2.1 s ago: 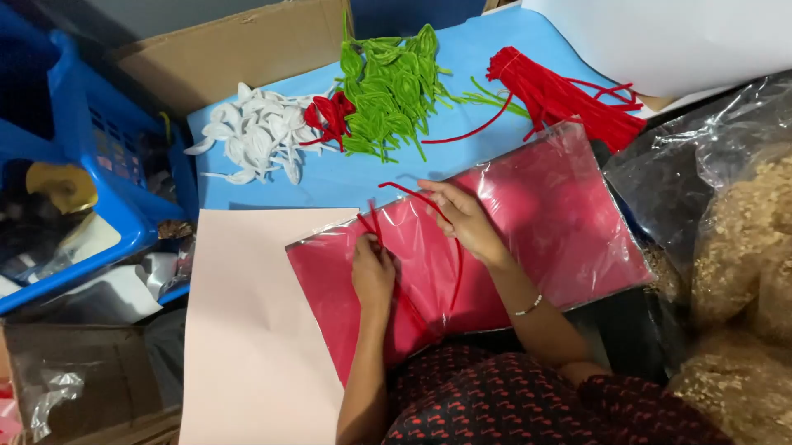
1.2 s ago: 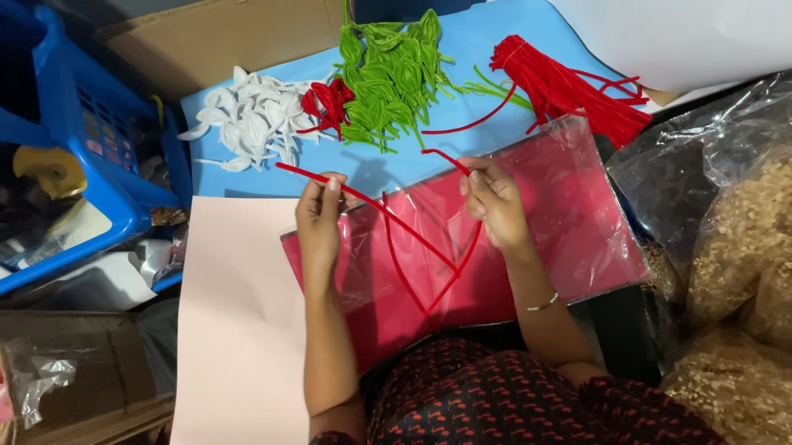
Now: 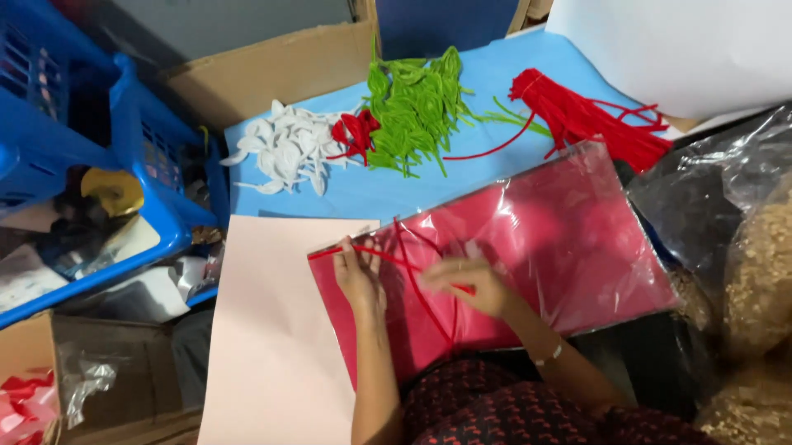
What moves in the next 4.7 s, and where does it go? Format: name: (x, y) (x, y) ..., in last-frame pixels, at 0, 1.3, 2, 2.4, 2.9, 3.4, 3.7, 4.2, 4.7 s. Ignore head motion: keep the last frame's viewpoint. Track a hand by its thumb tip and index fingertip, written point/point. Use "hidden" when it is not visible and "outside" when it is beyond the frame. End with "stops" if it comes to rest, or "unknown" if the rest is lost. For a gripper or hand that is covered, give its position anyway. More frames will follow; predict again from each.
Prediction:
red pipe cleaner: (394, 260) (416, 275) (431, 283) (424, 292) (432, 300) (447, 269) (450, 271) (447, 252) (468, 255)
left hand: (344, 242)/(348, 237) (343, 238)/(341, 221) (362, 227)/(369, 213) (358, 227)/(361, 212) (413, 222)/(409, 206) (437, 228)/(435, 214) (446, 233)/(448, 226) (464, 254)/(453, 226) (466, 262)/(480, 251)
right hand: (435, 290)/(426, 289) (495, 307)/(476, 320) (505, 324)/(488, 321) (501, 329)/(487, 327) (496, 336)/(482, 339) (444, 239)/(450, 215) (447, 239)/(446, 217) (457, 237)/(458, 230) (466, 256)/(470, 253)

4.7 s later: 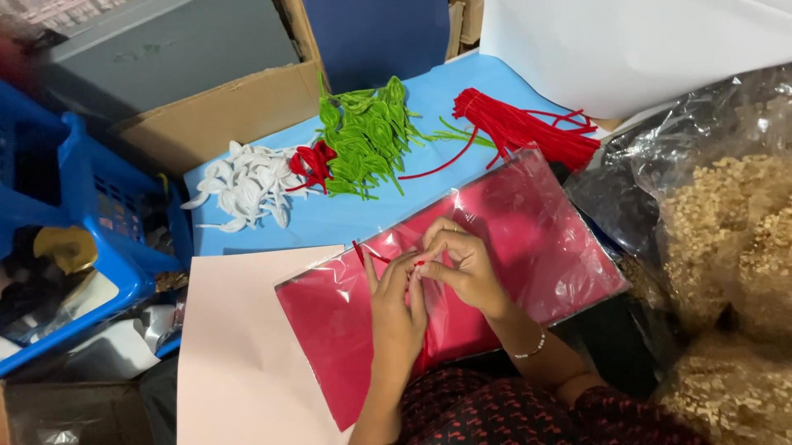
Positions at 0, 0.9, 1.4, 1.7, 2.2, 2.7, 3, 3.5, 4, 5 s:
red pipe cleaner: (418, 265) (522, 238) (450, 279) (443, 277) (393, 275) (382, 287) (383, 287) (380, 284) (379, 291) (387, 270)
left hand: (417, 272)/(429, 259) (428, 285)/(432, 270) (450, 296)/(452, 278) (441, 289)/(446, 281) (397, 275)/(407, 268) (374, 281)/(386, 280) (375, 283)/(388, 282) (371, 276)/(379, 266) (367, 282)/(374, 270) (381, 267)/(381, 253)
right hand: (417, 266)/(420, 263) (565, 234)/(568, 220) (448, 280)/(450, 278) (440, 277)/(443, 274) (410, 293)/(397, 271) (412, 300)/(400, 305) (412, 303)/(402, 310) (409, 312)/(408, 305) (412, 321)/(423, 318) (407, 300)/(400, 301)

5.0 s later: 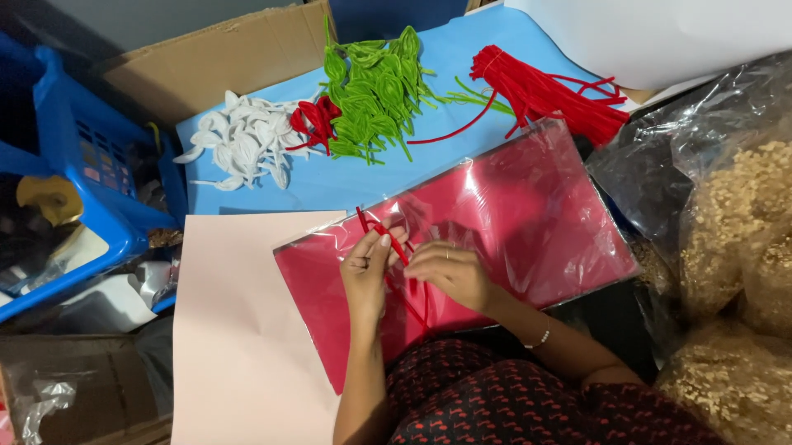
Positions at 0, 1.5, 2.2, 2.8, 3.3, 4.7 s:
red pipe cleaner: (392, 241) (396, 245) (405, 244) (407, 243) (409, 242) (419, 258)
left hand: (386, 237)/(386, 222) (395, 242)/(405, 237) (388, 241)/(398, 237) (417, 277)/(432, 275) (414, 269)/(428, 263) (405, 237)/(419, 232)
right hand: (413, 275)/(405, 274) (403, 257)/(406, 252) (414, 244)/(415, 242) (412, 261)/(415, 260) (404, 259)/(400, 220) (435, 310)/(429, 319)

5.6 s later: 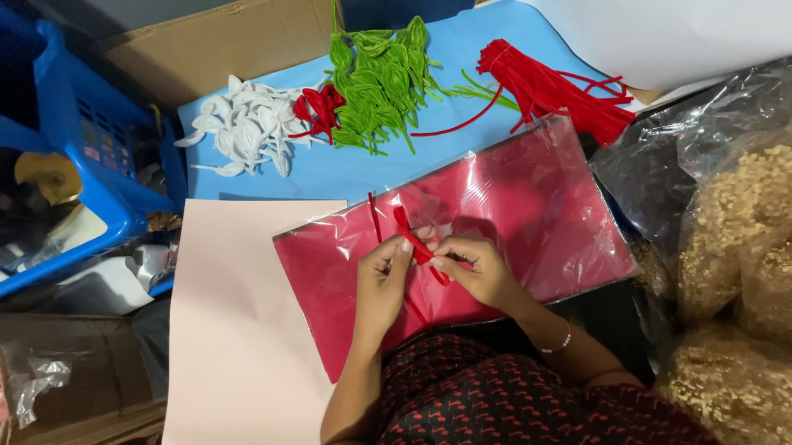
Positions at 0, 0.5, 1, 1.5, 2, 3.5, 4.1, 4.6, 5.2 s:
red pipe cleaner: (413, 245) (411, 234) (415, 224) (411, 220) (411, 221) (379, 215) (361, 218) (362, 215) (357, 211)
red pipe cleaner: (422, 252) (421, 257) (419, 256) (423, 237) (419, 250) (403, 239) (393, 246) stops
left hand: (412, 235)/(432, 248) (417, 236)/(430, 238) (423, 245)/(437, 250) (420, 244)/(425, 242) (420, 241)/(431, 239) (395, 224)/(408, 222) (378, 231)/(394, 227) (379, 229)/(392, 224) (372, 226)/(385, 219)
right hand: (430, 259)/(431, 269) (430, 253)/(431, 242) (421, 230)/(416, 224) (426, 227)/(422, 226) (422, 220)/(423, 212) (408, 255)/(415, 249) (407, 264)/(413, 259) (423, 264)/(424, 260) (427, 281)/(412, 271)

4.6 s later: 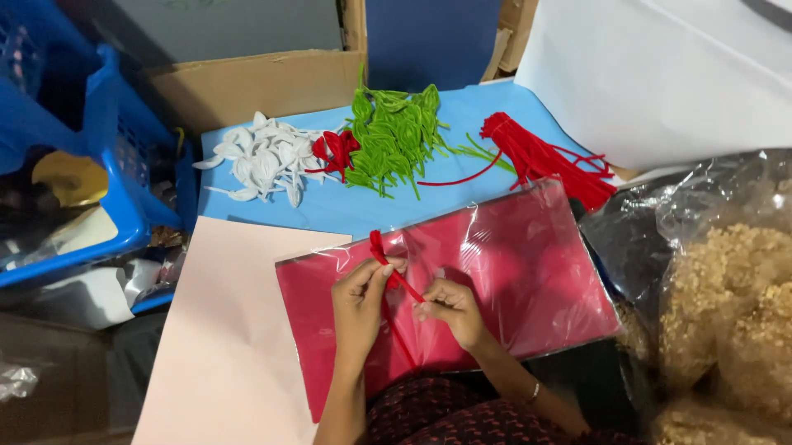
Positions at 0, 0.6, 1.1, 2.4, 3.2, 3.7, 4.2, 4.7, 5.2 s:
red pipe cleaner: (377, 248) (372, 245) (396, 257) (392, 250) (413, 270) (371, 226) (396, 234) (402, 235) (403, 240)
red pipe cleaner: (402, 282) (400, 282) (404, 282) (401, 261) (414, 271) (414, 244) (409, 261) (413, 263) (423, 240)
left hand: (391, 264)/(403, 260) (384, 260)/(396, 255) (391, 262)/(406, 258) (401, 274)/(409, 266) (403, 295)/(408, 291) (389, 248)/(390, 225) (408, 255)/(416, 242) (414, 258)/(422, 244) (416, 261)/(425, 253)
right hand: (422, 306)/(423, 302) (427, 321)/(414, 309) (424, 308)/(408, 304) (406, 280)/(408, 273) (423, 286)/(424, 284) (424, 259)/(424, 259) (417, 272)/(420, 271) (421, 272)/(424, 272) (431, 260)/(432, 259)

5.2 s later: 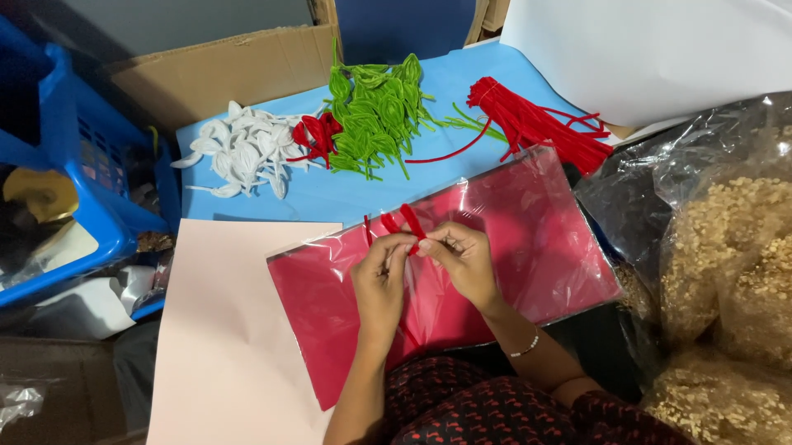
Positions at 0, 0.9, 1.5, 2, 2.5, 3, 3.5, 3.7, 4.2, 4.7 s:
red pipe cleaner: (391, 225) (396, 225) (405, 233) (415, 252) (412, 251) (415, 233) (394, 248) (353, 250) (349, 268) (386, 260)
red pipe cleaner: (412, 224) (404, 228) (412, 236) (419, 251) (418, 250) (421, 234) (399, 248) (357, 250) (352, 268) (390, 261)
red pipe cleaner: (370, 242) (370, 242) (370, 242) (370, 242) (370, 242) (370, 242) (370, 242) (370, 242) (404, 280) (511, 337)
left hand: (407, 246)/(415, 238) (412, 243)/(421, 227) (418, 249)/(426, 250) (432, 257)/(429, 235) (435, 258)/(424, 221) (419, 246)/(397, 205) (411, 271)/(424, 253) (372, 265)/(381, 247) (365, 283)/(370, 272) (398, 269)/(407, 273)
right hand: (423, 243)/(424, 241) (420, 249)/(414, 246) (416, 253)/(418, 261) (422, 256)/(428, 268) (426, 255)/(426, 267) (422, 253)/(420, 264) (408, 272)/(404, 282) (390, 282)/(383, 284) (401, 309)/(404, 305) (416, 328)/(400, 327)

